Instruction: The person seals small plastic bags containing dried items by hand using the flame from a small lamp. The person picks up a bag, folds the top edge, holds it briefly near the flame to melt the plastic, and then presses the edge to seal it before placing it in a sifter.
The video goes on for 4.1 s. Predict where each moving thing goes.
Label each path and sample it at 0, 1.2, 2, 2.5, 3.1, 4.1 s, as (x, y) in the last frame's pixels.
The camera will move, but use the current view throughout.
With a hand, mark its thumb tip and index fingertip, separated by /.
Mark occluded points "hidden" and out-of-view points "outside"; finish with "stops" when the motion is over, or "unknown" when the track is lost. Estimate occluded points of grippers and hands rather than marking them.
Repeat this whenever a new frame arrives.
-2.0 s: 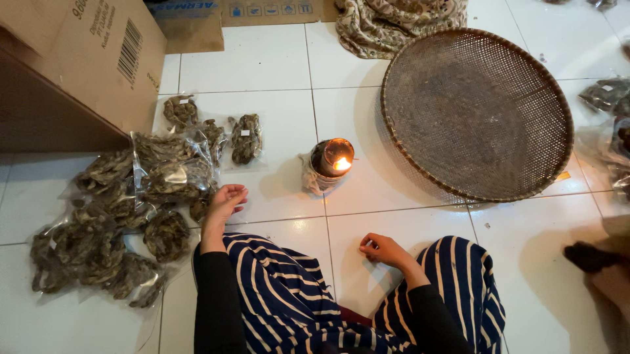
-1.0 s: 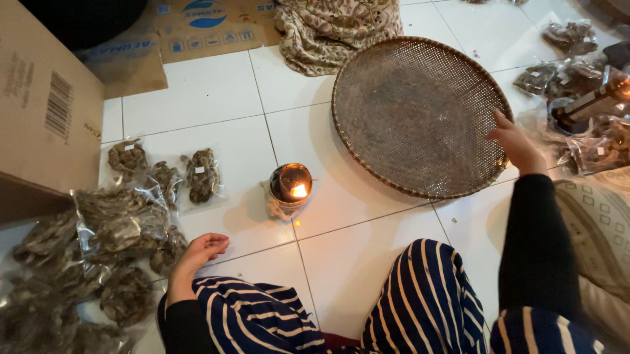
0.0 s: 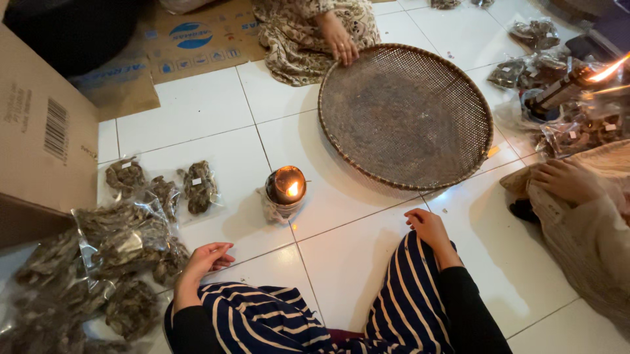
round woven bamboo sifter: (406, 116) (406, 116) (389, 118) (397, 124) stops
clear plastic bag of dried items: hidden (444, 135) (444, 135) (444, 135) (414, 166) (309, 242)
left hand: (226, 246)/(232, 247) (223, 245)/(229, 249) (222, 246)/(229, 249) (221, 247)/(227, 248) (225, 248)/(231, 259) (327, 261)/(315, 229)
right hand: (410, 216)/(407, 214) (407, 217)/(403, 216) (399, 194)/(403, 186) (426, 192)/(451, 179) (421, 150)/(427, 152) (324, 258)/(325, 207)

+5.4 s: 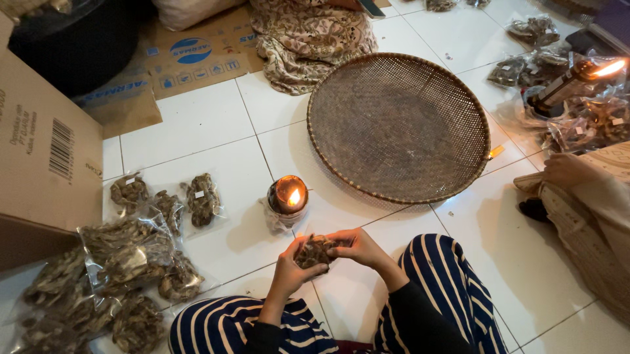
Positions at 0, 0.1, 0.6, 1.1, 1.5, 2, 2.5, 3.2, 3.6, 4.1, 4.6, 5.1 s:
clear plastic bag of dried items: (314, 254) (314, 255) (314, 267) (316, 269) (316, 272) (316, 277) (312, 283) (302, 297) (305, 261) (299, 267) (306, 259) (305, 258)
left hand: (327, 267)/(315, 238) (326, 267)/(316, 237) (321, 272)/(323, 252) (325, 275)/(322, 250) (324, 270)/(323, 252) (323, 271)/(323, 256) (317, 273)/(324, 258) (311, 255)/(327, 269) (319, 248)/(312, 235) (307, 238)/(308, 238) (311, 241)/(315, 236) (297, 235)/(310, 233)
right hand: (331, 252)/(323, 241) (329, 252)/(323, 242) (323, 259)/(314, 239) (319, 253)/(315, 244) (318, 253)/(315, 241) (323, 267)/(313, 244) (334, 274)/(304, 241) (320, 258)/(316, 257) (320, 242)/(319, 241) (323, 234)/(315, 239) (338, 222)/(328, 228) (339, 222)/(328, 229)

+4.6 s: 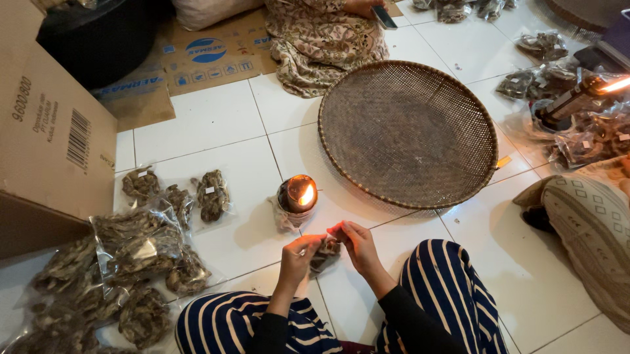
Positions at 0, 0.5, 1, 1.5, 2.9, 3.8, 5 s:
clear plastic bag of dried items: (323, 255) (324, 254) (313, 260) (316, 271) (308, 271) (324, 256) (308, 252)
left hand: (319, 241)/(323, 237) (306, 235)/(318, 234) (293, 235)/(307, 245) (297, 243)/(306, 253) (278, 238)/(289, 246) (302, 241)/(304, 234) (307, 235)/(307, 230)
right hand: (346, 223)/(336, 230) (347, 224)/(335, 231) (331, 237)/(323, 240) (315, 264)/(316, 257) (317, 251)/(310, 252) (341, 226)/(336, 225) (333, 229)/(328, 227)

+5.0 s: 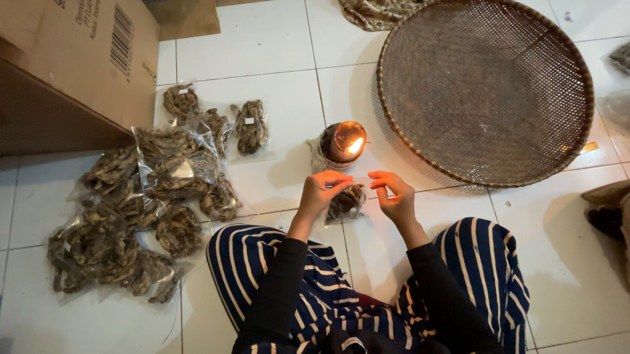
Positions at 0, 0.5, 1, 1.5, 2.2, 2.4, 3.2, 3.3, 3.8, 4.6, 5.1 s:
clear plastic bag of dried items: (345, 202) (346, 205) (348, 201) (349, 189) (346, 188) (344, 188) (338, 187) (337, 187) (337, 186) (340, 183) (350, 182)
left hand: (348, 184)/(349, 179) (351, 188)/(351, 180) (347, 171)/(346, 169) (348, 160)/(345, 159) (344, 159)/(344, 159) (342, 161)/(341, 160) (335, 162)/(332, 163) (334, 163)/(331, 164) (331, 163)/(329, 164) (333, 163)/(331, 163) (344, 160)/(339, 158)
right hand: (378, 183)/(373, 181) (359, 186)/(361, 177) (357, 173)/(357, 171) (362, 160)/(356, 159) (359, 160)/(357, 157) (359, 160)/(356, 158) (355, 160)/(351, 157) (357, 160)/(351, 158) (357, 158)/(354, 159) (360, 160)/(358, 156) (375, 158)/(374, 156)

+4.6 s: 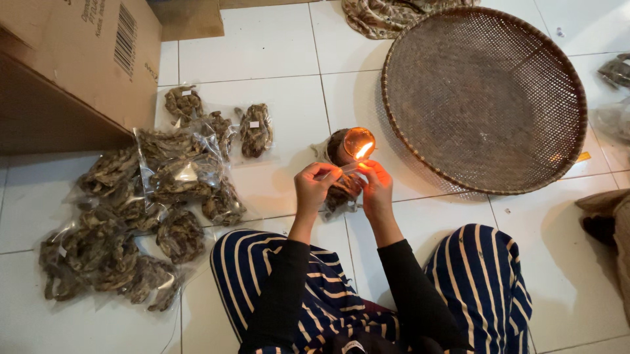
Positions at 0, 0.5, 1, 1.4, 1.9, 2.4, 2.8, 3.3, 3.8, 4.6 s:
clear plastic bag of dried items: (344, 191) (354, 190) (357, 188) (359, 188) (360, 188) stops
left hand: (338, 170)/(336, 171) (350, 168)/(344, 166) (351, 166)/(347, 165) stops
right hand: (364, 168)/(362, 164) (379, 166)/(377, 164) (383, 166)/(382, 164) (386, 166)/(386, 164) (391, 168)/(391, 165) (397, 168)/(395, 166) (398, 169)/(397, 167) (399, 171)/(397, 169) (400, 173)/(396, 174) (401, 174)/(398, 178)

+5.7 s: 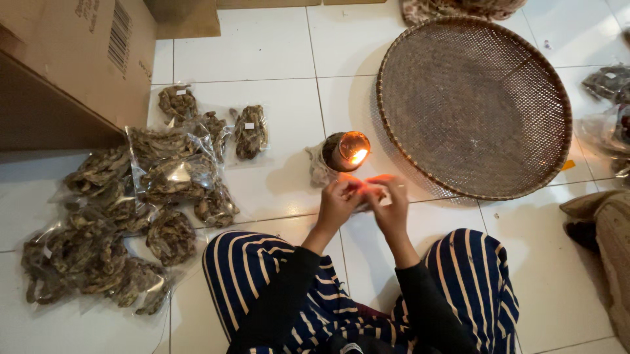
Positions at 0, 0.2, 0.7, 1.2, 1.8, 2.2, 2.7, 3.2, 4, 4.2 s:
clear plastic bag of dried items: (362, 200) (365, 204) (364, 211) (169, 193) (162, 207) (159, 220) stops
left hand: (362, 189)/(358, 186) (366, 195)/(361, 192) (357, 200)/(353, 200) (107, 212)/(109, 217) (152, 204)/(111, 215) (204, 192)/(153, 195) (274, 203)/(266, 187) (285, 204)/(270, 193) stops
right hand: (373, 188)/(377, 181) (371, 192)/(373, 188) (426, 221)/(430, 218) (416, 221)/(416, 219) (414, 221)/(413, 219) (417, 224)/(415, 220) (445, 212)/(442, 211) (453, 210)/(455, 205) (458, 211)/(465, 198) (458, 212)/(466, 198)

